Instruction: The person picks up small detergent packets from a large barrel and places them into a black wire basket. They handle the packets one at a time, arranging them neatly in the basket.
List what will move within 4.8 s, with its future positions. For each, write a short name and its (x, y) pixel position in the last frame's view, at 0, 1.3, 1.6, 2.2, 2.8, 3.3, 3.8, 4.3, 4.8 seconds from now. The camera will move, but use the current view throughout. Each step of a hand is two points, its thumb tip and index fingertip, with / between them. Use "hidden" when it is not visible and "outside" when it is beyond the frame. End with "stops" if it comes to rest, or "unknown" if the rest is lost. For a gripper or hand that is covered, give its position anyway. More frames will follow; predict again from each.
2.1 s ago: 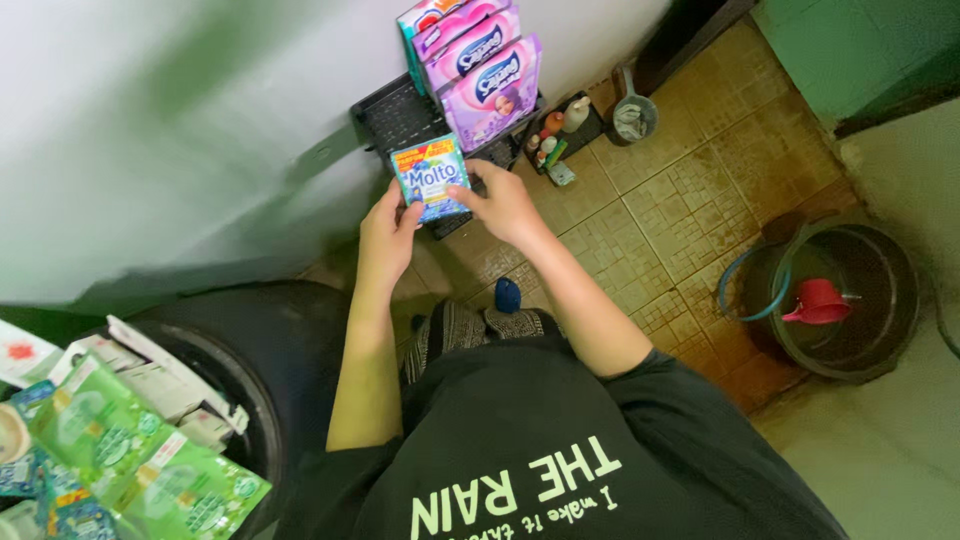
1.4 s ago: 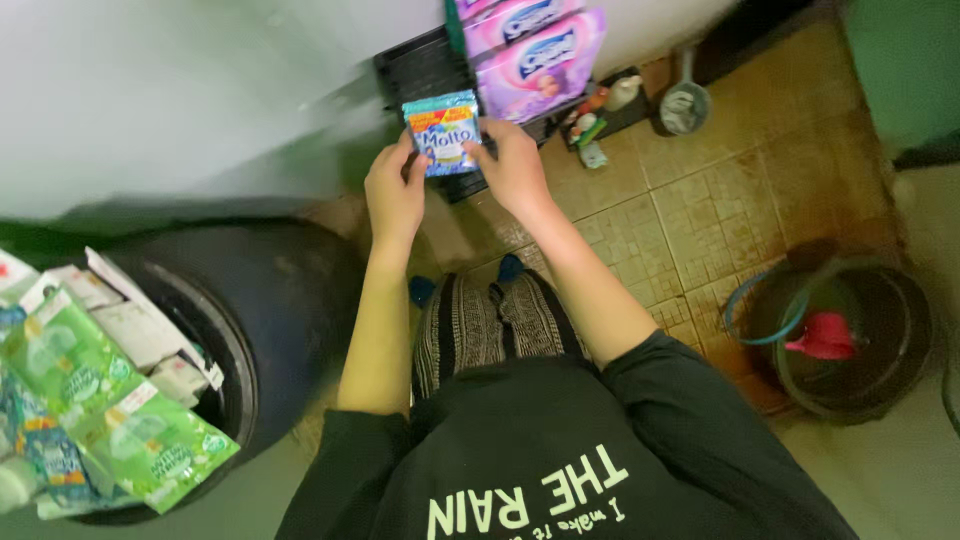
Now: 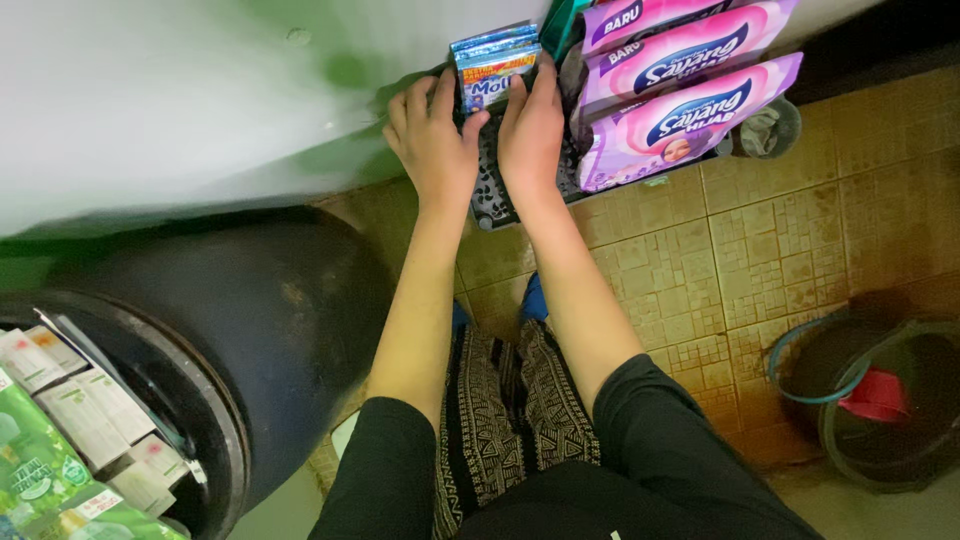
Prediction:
blue Molto sachet strip: (497, 72) (518, 91) stops
left hand: (480, 115)/(448, 74) (480, 102)/(462, 103) (487, 113)/(458, 99) (479, 239)/(432, 187) (416, 369)/(349, 319) (399, 430)/(316, 395) (243, 502)/(134, 499) outside (72, 535)/outside
right hand: (518, 78)/(539, 48) (516, 132)/(528, 92) (513, 136)/(525, 98) (491, 237)/(528, 183) (437, 375)/(482, 323) (424, 417)/(453, 361) (269, 481)/(262, 430) outside/(38, 522) outside/(10, 500)

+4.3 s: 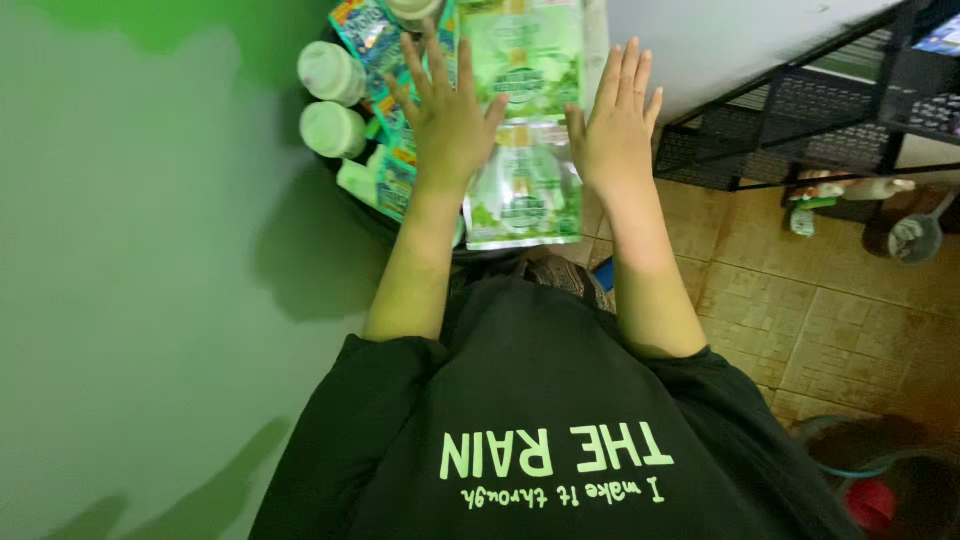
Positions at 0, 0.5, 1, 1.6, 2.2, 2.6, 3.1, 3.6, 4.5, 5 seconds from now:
blue Molto sachet strip: (375, 60) (375, 60) (375, 60) (386, 42) (394, 47) (389, 25) (378, 9) (494, 2) (473, 17) (474, 28)
left hand: (507, 98)/(464, 39) (447, 133)/(407, 77) (452, 124)/(429, 90) (408, 78)/(376, 60) (416, 71)/(400, 40) (420, 40)/outside outside (484, 99)/(487, 70) outside outside
right hand: (569, 107)/(622, 48) (483, 109)/(519, 48) (477, 121)/(497, 48) (473, 126)/(490, 58) (473, 124)/(490, 56) (477, 126)/(491, 51) (516, 50)/(517, 15) outside (504, 68)/(502, 44) (510, 37)/outside

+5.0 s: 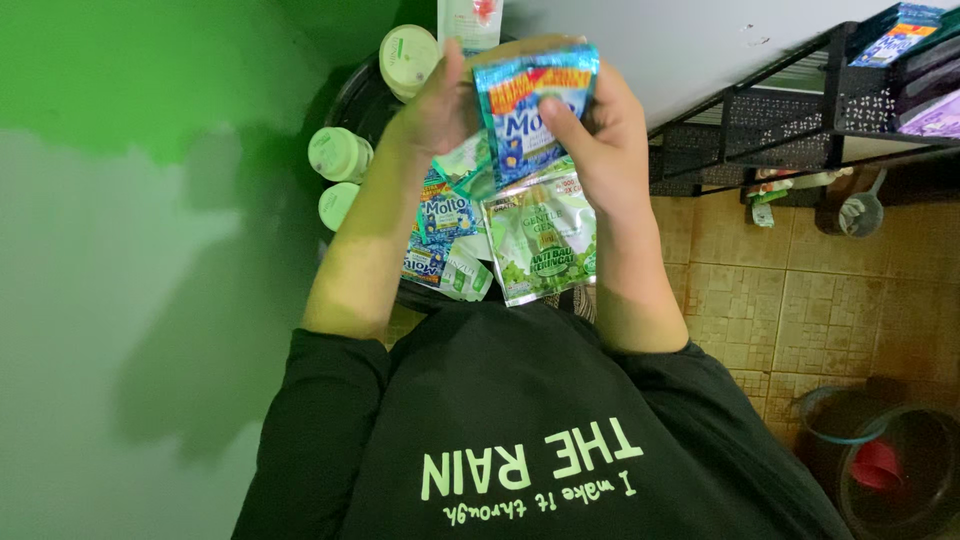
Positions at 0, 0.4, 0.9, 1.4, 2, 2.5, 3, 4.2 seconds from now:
blue Molto sachet strip: (533, 112) (523, 90) (499, 64) (454, 98) (510, 89) (490, 72) (436, 94) (468, 73)
left hand: (463, 63)/(545, 56) (506, 80)/(533, 59) (461, 6)/(525, 14) unknown
right hand: (543, 105)/(547, 61) (529, 63)/(574, 31) (513, 106)/(526, 66) (509, 144)/(507, 111) (523, 84)/(548, 65) (495, 110)/(535, 54) (497, 166)/(499, 143) (498, 135)/(519, 77)

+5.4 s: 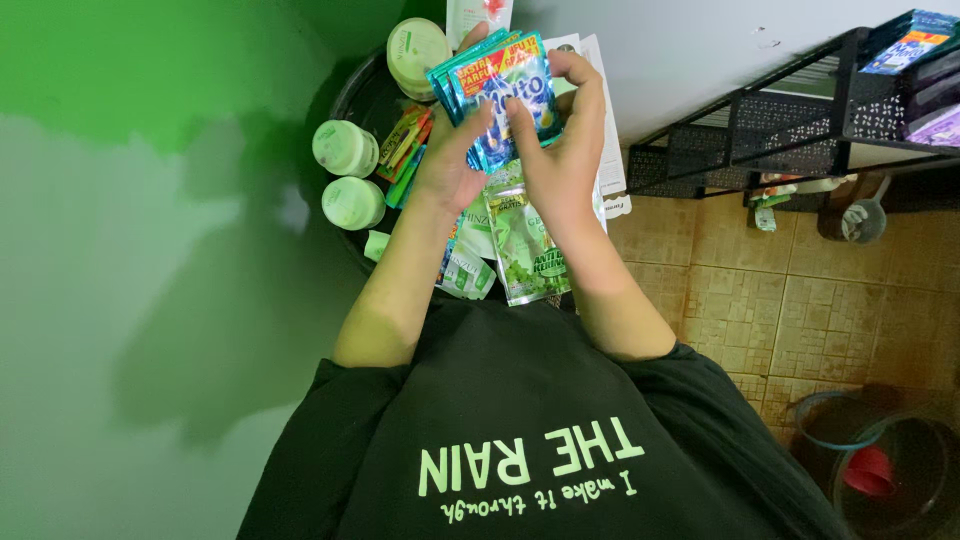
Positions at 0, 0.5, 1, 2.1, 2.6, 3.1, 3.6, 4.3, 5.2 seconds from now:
blue Molto sachet strip: (497, 99) (495, 105) (524, 98) (626, 146) (724, 164) (783, 158) (802, 131) (810, 88) (823, 65)
left hand: (478, 106)/(482, 28) (493, 117)/(502, 76) (513, 118)/(485, 77) (647, 192)/(619, 120) (777, 210)/(765, 136) (844, 202)/(839, 129) (864, 145)/(862, 88) (850, 87)/(866, 41) (872, 59)/(890, 13)
right hand: (511, 107)/(553, 61) (507, 124)/(557, 57) (534, 95)/(541, 82) (680, 144)/(694, 132) (822, 167)/(829, 157) (895, 159)/(898, 152) (907, 114)/(919, 110) (877, 83)/(931, 58) (875, 60)/(938, 38)

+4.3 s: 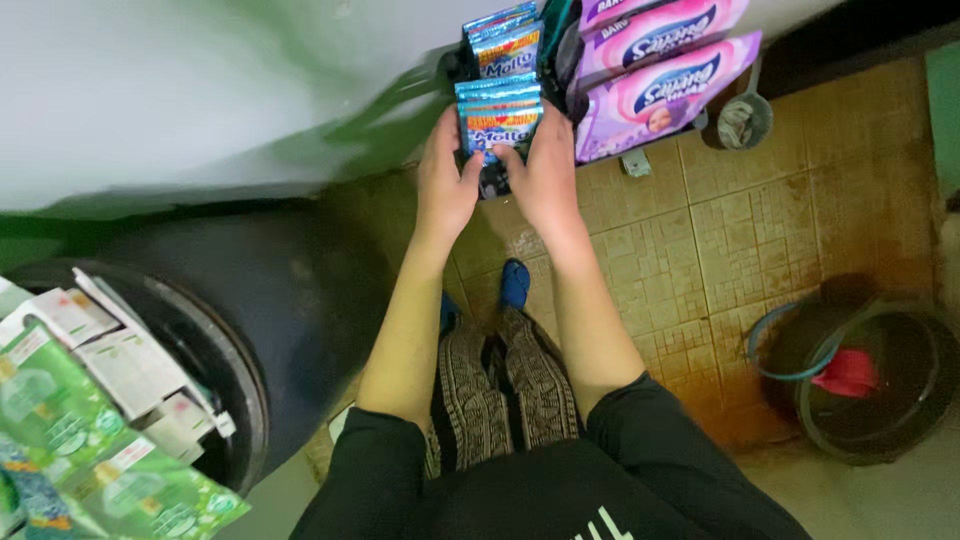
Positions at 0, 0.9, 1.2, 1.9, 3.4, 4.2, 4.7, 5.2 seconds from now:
blue Molto sachet strip: (499, 120) (507, 80) (506, 75) (508, 77) (513, 101) stops
left hand: (480, 156)/(455, 105) (491, 109)/(463, 59) (485, 104)/(446, 45) (488, 112)/(451, 54) (489, 178)/(450, 130) (323, 379)/(262, 337) (154, 462)/(80, 427) (88, 493)/outside
right hand: (499, 146)/(535, 98) (505, 99)/(551, 48) (507, 105)/(548, 58) (518, 115)/(551, 63) (495, 172)/(530, 125) (379, 340)/(409, 288) (205, 439)/(215, 394) (104, 457)/(86, 407)

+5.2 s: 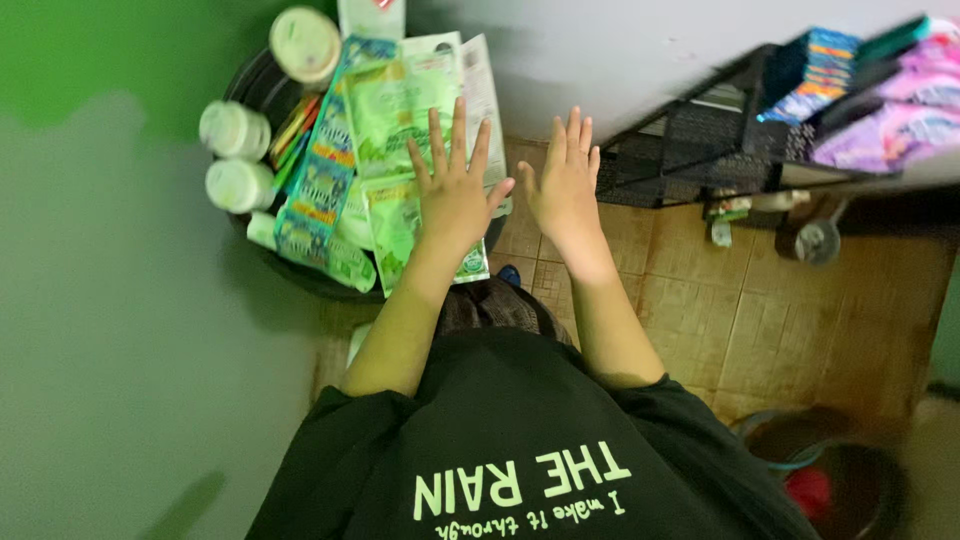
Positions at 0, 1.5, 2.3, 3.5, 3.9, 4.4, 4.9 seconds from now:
blue Molto sachet strip: (326, 162) (328, 169) (234, 173) (305, 131) (296, 161) (285, 149) (295, 150)
left hand: (513, 181)/(484, 117) (329, 223)/(283, 162) (161, 179)/(155, 88) (147, 81)/(201, 47) (248, 98)/(245, 50) (215, 77)/(235, 68) (207, 68)/(225, 66)
right hand: (524, 166)/(561, 119) (339, 193)/(365, 144) (349, 182)/(367, 142) (311, 146)/(317, 140) (292, 178)/(296, 166) (272, 170)/(277, 149) (281, 175)/(283, 154)

